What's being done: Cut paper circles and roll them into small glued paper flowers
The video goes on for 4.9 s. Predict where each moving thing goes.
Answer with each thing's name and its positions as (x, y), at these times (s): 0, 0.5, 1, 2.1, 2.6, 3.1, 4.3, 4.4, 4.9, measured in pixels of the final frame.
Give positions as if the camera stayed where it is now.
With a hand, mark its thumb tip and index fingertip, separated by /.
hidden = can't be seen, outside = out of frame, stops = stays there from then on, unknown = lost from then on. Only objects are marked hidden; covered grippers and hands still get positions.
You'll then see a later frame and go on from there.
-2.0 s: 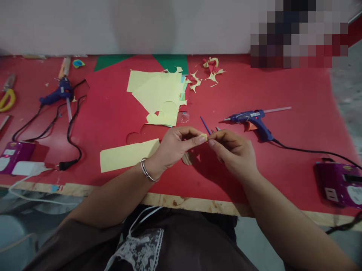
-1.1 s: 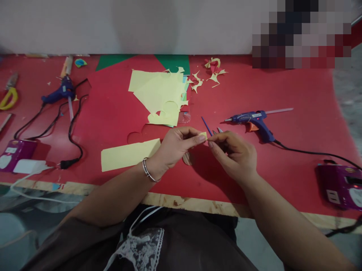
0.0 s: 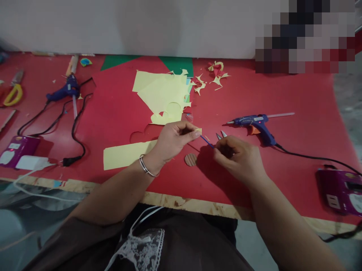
small yellow paper circle: (199, 131) (201, 128) (205, 134) (196, 126) (198, 130) (207, 135) (201, 151) (199, 151) (201, 147)
thin blue paintbrush: (213, 146) (241, 147) (273, 140) (264, 135) (210, 137) stops
left hand: (206, 132)/(198, 135) (205, 129)/(196, 131) (209, 136)/(202, 136) (202, 126)/(195, 130) (207, 131)/(198, 134) (217, 138)/(206, 139) (185, 131)/(188, 131) (185, 133)/(186, 133) (186, 137)/(188, 133)
right hand: (216, 151)/(218, 152) (222, 145)/(221, 137) (250, 138)/(244, 137) (248, 134)/(237, 141) (214, 141)/(220, 148) (214, 145)/(213, 151) (206, 147)/(207, 154) (204, 148)/(205, 153) (208, 147)/(210, 150)

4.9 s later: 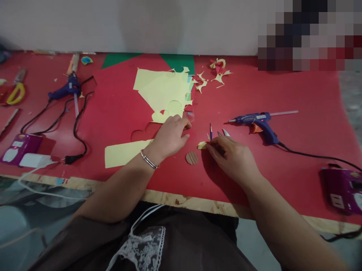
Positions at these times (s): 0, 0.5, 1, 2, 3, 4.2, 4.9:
small red paper circle: hidden (196, 129) (206, 140) stops
left hand: (186, 135)/(189, 131) (197, 135)/(197, 128) (208, 142)/(206, 143) (208, 145)/(208, 145) (209, 143)/(204, 147) (207, 146)/(208, 144) (209, 143)/(204, 140)
right hand: (209, 146)/(211, 148) (216, 145)/(214, 143) (213, 149)/(206, 148) (212, 145)/(214, 146) (212, 145)/(215, 150) (212, 146)/(212, 148) (213, 149)/(208, 149)

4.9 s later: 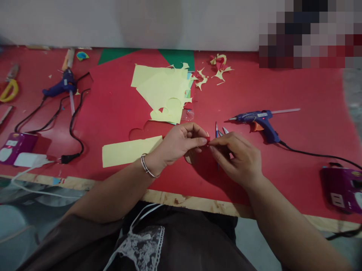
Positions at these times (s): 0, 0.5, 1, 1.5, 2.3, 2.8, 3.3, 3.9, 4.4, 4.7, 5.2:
left hand: (210, 141)/(204, 139) (213, 144)/(207, 141) (212, 147)/(206, 143) (218, 148)/(206, 142) (213, 140)/(208, 143) (212, 140)/(205, 144) (210, 139)/(203, 143) (211, 147)/(201, 140) (216, 146)/(204, 143) (213, 146)/(205, 144) (211, 146)/(205, 146)
right hand: (213, 148)/(208, 148) (214, 146)/(213, 146) (212, 144)/(213, 145) (213, 144)/(213, 146) (212, 143)/(213, 145) (210, 143)/(212, 148) (210, 145)/(212, 147) (210, 144)/(214, 147) stops

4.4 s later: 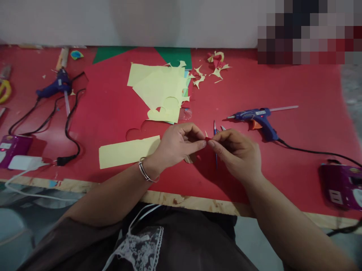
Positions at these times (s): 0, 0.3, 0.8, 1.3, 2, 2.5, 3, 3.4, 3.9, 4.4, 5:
left hand: (213, 146)/(202, 142) (210, 146)/(202, 144) (209, 145)/(203, 145) (210, 146)/(201, 143) (209, 146)/(203, 143) (210, 147)/(202, 143) (216, 146)/(203, 142) (212, 145)/(203, 141) (208, 153)/(206, 143) (209, 154)/(208, 143) (203, 139)/(204, 137)
right hand: (209, 142)/(213, 146) (209, 142)/(213, 146) (208, 144)/(213, 145) (209, 144)/(214, 147) (208, 144)/(213, 149) (210, 146)/(211, 142) (209, 146)/(212, 144) (209, 147)/(212, 145) (207, 147)/(212, 146) (208, 146)/(213, 150) (215, 137)/(219, 143)

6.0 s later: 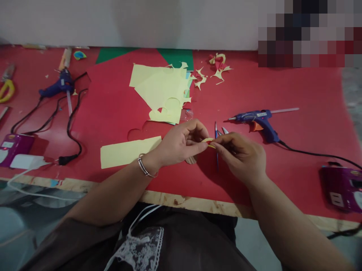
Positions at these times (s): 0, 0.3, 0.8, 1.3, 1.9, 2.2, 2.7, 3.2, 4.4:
left hand: (209, 145)/(205, 140) (215, 142)/(204, 138) (211, 143)/(203, 137) (209, 141)/(199, 137) (210, 142)/(204, 140) (210, 142)/(204, 139) (207, 140)/(200, 137) (207, 137)/(201, 135) (217, 144)/(207, 144)

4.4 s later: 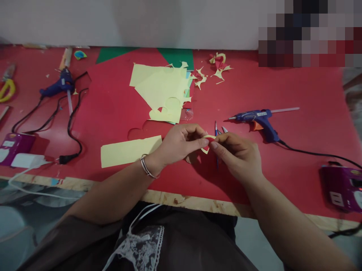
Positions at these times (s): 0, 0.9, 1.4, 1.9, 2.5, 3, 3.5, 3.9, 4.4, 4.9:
small yellow paper circle: (208, 143) (212, 139) (209, 138) stops
left hand: (217, 144)/(207, 143) (217, 146)/(210, 144) (222, 142)/(205, 143) (219, 143)/(206, 143) (216, 136)/(207, 144) (215, 136)/(207, 140) (213, 137)/(208, 141) (213, 137)/(206, 142) (216, 145)/(206, 149) (215, 138)/(207, 143)

